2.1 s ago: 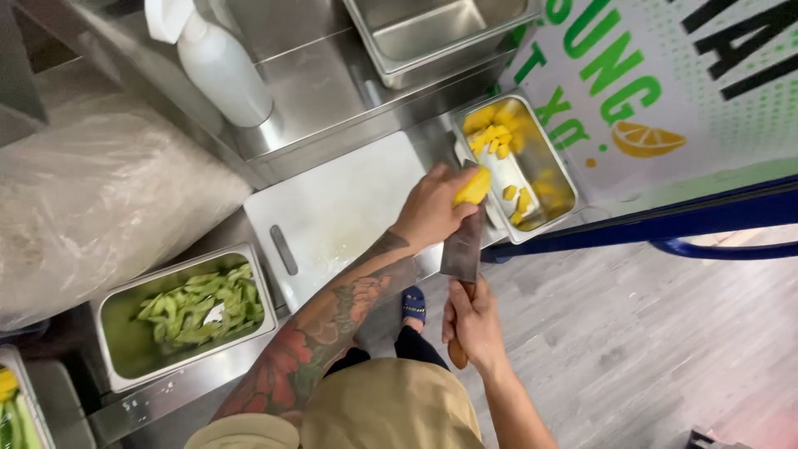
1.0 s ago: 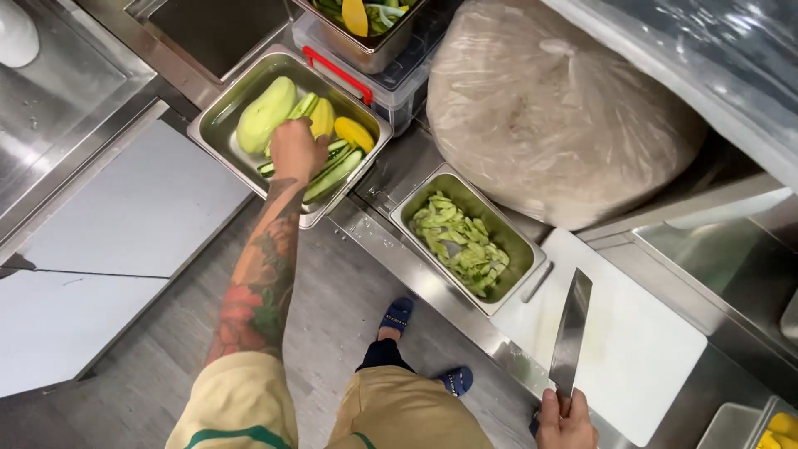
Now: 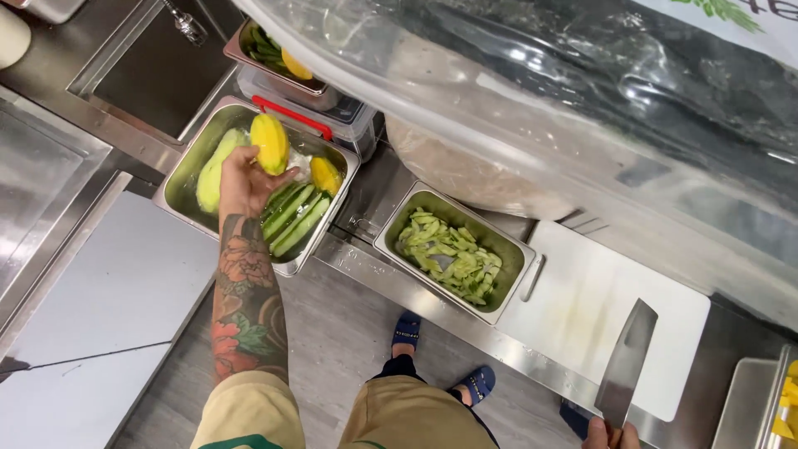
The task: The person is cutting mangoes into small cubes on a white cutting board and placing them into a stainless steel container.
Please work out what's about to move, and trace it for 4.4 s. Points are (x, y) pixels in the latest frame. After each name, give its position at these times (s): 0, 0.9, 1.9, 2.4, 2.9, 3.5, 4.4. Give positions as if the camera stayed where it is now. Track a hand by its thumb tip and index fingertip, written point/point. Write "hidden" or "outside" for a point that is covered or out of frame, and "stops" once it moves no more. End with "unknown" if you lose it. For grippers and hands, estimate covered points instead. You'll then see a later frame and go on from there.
cleaver knife with wooden handle: (625, 368) (585, 362) (590, 358) (581, 327) (573, 320) (587, 336) (578, 363)
peeled yellow mango: (269, 142) (557, 351) (585, 345) (592, 336) (570, 327) (584, 345) (568, 338)
left hand: (258, 146)/(270, 143) (562, 332)/(556, 351) (586, 339)/(565, 322) (587, 337)/(562, 317) (568, 311)/(547, 307) (574, 351)/(570, 325) (567, 349)/(554, 316)
right hand: (598, 421)/(601, 427) (568, 416)/(574, 416) (585, 429)/(590, 437) (581, 391)/(583, 390) (575, 370)/(578, 375) (580, 392)/(581, 396) (571, 437)/(576, 439)

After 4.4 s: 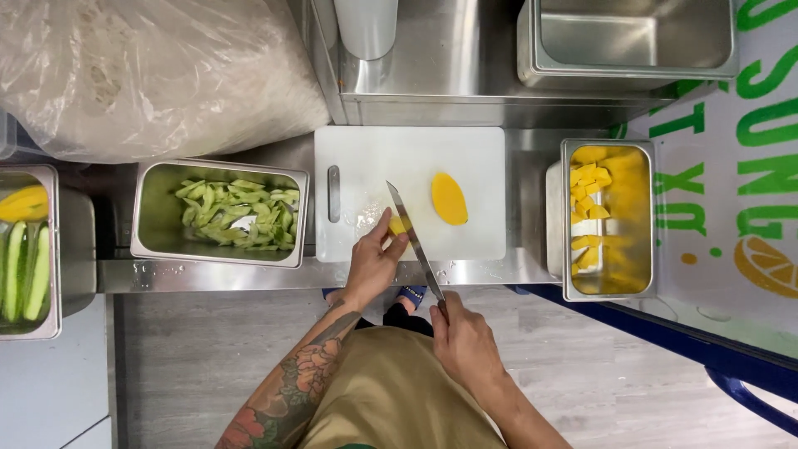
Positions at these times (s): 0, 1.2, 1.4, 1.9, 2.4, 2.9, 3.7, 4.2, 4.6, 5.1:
cleaver knife with wooden handle: (414, 242) (391, 218) (392, 206) (404, 189) (404, 246) (403, 250) (398, 238) (385, 217) (377, 218) (383, 213)
peeled yellow mango: (398, 226) (396, 229) (385, 228) (384, 233) (393, 241) (397, 239) (399, 233) (398, 235) (386, 241) (389, 230)
oval mango slice: hidden (406, 229) (441, 211) stops
left hand: (405, 235)/(388, 211) (402, 238)/(379, 216) (380, 226)/(366, 209) (379, 235)/(366, 215) (395, 252)/(391, 241) (388, 256)/(387, 246) (405, 251)/(403, 235) (395, 255)/(391, 240) (388, 246)/(385, 234) (393, 239)/(388, 230)
right hand: (434, 309)/(442, 306) (417, 266)/(422, 265) (418, 248)/(425, 248) (427, 238)/(435, 237) (425, 306)/(434, 301) (428, 314)/(438, 311) (428, 293)/(437, 290) (426, 273)/(430, 271) (414, 259)/(420, 258) (416, 247)/(417, 243)

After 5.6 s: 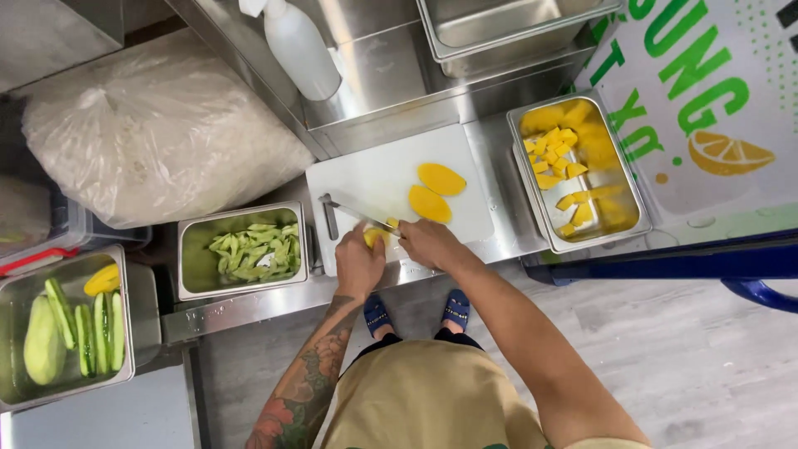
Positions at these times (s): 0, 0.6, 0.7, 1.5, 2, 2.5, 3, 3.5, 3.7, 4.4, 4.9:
cleaver knife with wooden handle: (368, 220) (378, 211) (374, 212) (365, 247) (359, 228) (359, 225) (360, 219) (393, 212) (418, 220) (430, 237) (407, 224)
peeled yellow mango: (374, 236) (377, 232) (376, 231) (367, 238) (373, 239) (365, 243) (336, 246) hidden hidden hidden hidden
thin mango strips: hidden (399, 195) (399, 195) (399, 195) (399, 195) (399, 195) (399, 195) (399, 195) (399, 195) (397, 185) (375, 213)
left hand: (379, 240)/(371, 227) (392, 237)/(372, 232) (386, 236)/(367, 240) (377, 261)/(372, 249) (373, 255)/(366, 253) (367, 252)/(360, 244) (339, 248)/(338, 244) (95, 249)/(103, 251) (179, 205)/(178, 201) (406, 202)/(393, 200) (359, 229)/(359, 214)
right hand: (401, 243)/(404, 240) (402, 252)/(407, 244) (396, 255)/(402, 250) (396, 294)/(410, 292) (395, 267)/(403, 265) (391, 258)/(401, 257) (386, 242)/(395, 241) (406, 257)/(410, 251) (417, 270)/(424, 274) (443, 285)/(450, 288) (425, 269)/(432, 262)

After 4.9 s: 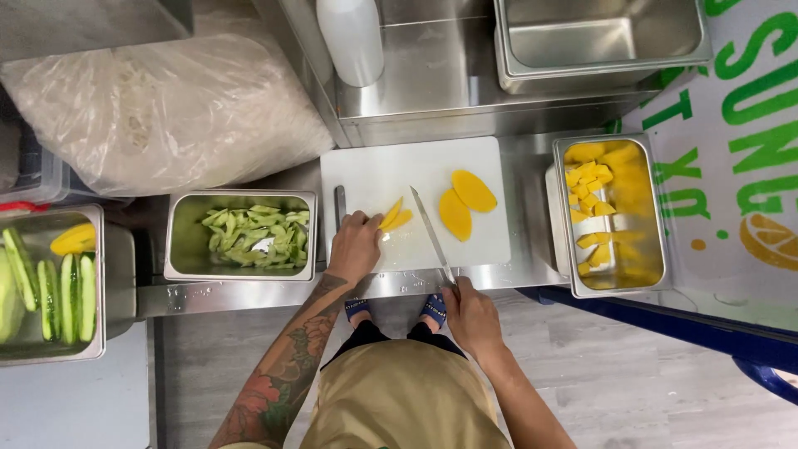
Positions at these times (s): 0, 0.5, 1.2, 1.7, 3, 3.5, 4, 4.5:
cleaver knife with wooden handle: (433, 237) (413, 228) (401, 220) (396, 209) (429, 215) (418, 234) (593, 309) (580, 260)
oval mango slice: (455, 215) (455, 215) (455, 215) (455, 215) (455, 215) (455, 215) (455, 215) (444, 202)
thin mango strips: (395, 217) (394, 222) (387, 212) (389, 210) (390, 208) (413, 198) (613, 218) hidden
left hand: (378, 233)/(379, 217) (378, 238)/(386, 220) (376, 230)/(375, 211) (373, 226)/(376, 215) (387, 227)/(374, 198) (406, 220)/(412, 186) (604, 229)/(612, 192) (462, 221)/(446, 184)
right hand: (446, 288)/(454, 281) (425, 282)/(434, 269) (418, 266)/(428, 253) (418, 257)/(428, 258) (431, 264)/(439, 263) (422, 276)/(418, 283) (576, 364)/(576, 372) (564, 323)/(567, 329)

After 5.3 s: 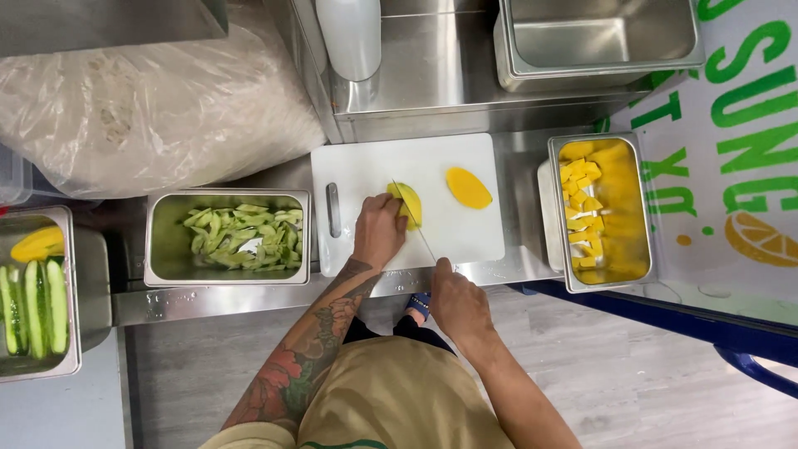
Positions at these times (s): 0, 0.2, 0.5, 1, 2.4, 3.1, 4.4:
cleaver knife with wooden handle: (416, 227) (411, 211) (419, 220) (479, 292) (417, 237) (408, 231) (397, 234)
oval mango slice: (407, 203) (409, 204) (416, 207) (420, 220) (408, 215) (406, 211) (401, 213)
left hand: (402, 218)/(399, 201) (403, 219)/(400, 205) (407, 217)/(416, 181) (410, 233)/(420, 205) (399, 229)/(405, 211) (393, 224)/(395, 211) (382, 223)/(385, 213)
right hand: (439, 280)/(446, 280) (433, 264)/(438, 261) (431, 259)/(437, 258) (500, 342)/(507, 337) (428, 299)/(435, 288) (417, 296)/(422, 291) (402, 293)/(411, 290)

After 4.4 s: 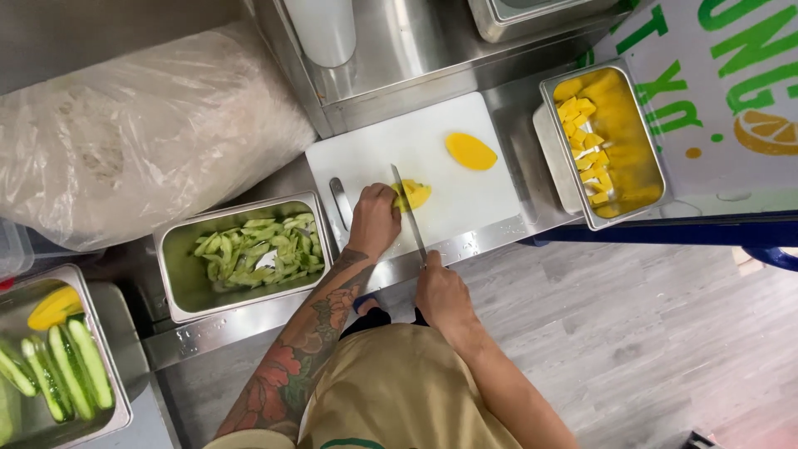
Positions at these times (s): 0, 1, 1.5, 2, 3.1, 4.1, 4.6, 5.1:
cleaver knife with wooden handle: (410, 216) (416, 240) (563, 230) (639, 225) (424, 191) (471, 216) (457, 203) (445, 207)
oval mango slice: (471, 151) (471, 151) (471, 151) (508, 160) (403, 171) (419, 196) (418, 194) (425, 186)
oval mango slice: (410, 195) (421, 186) (597, 164) hidden hidden hidden hidden hidden
left hand: (393, 208)/(394, 197) (415, 207)/(432, 177) (581, 185)/(607, 148) (501, 171)/(511, 139) (404, 185)/(400, 175) (413, 219)/(402, 200) (409, 215)/(399, 195) (416, 213)/(424, 190)
right hand: (426, 274)/(434, 269) (417, 267)/(416, 275) (547, 265)/(544, 273) (620, 287)/(620, 287) (455, 231)/(465, 228) (491, 268)/(498, 265) (472, 260)/(476, 251) (464, 267)/(476, 246)

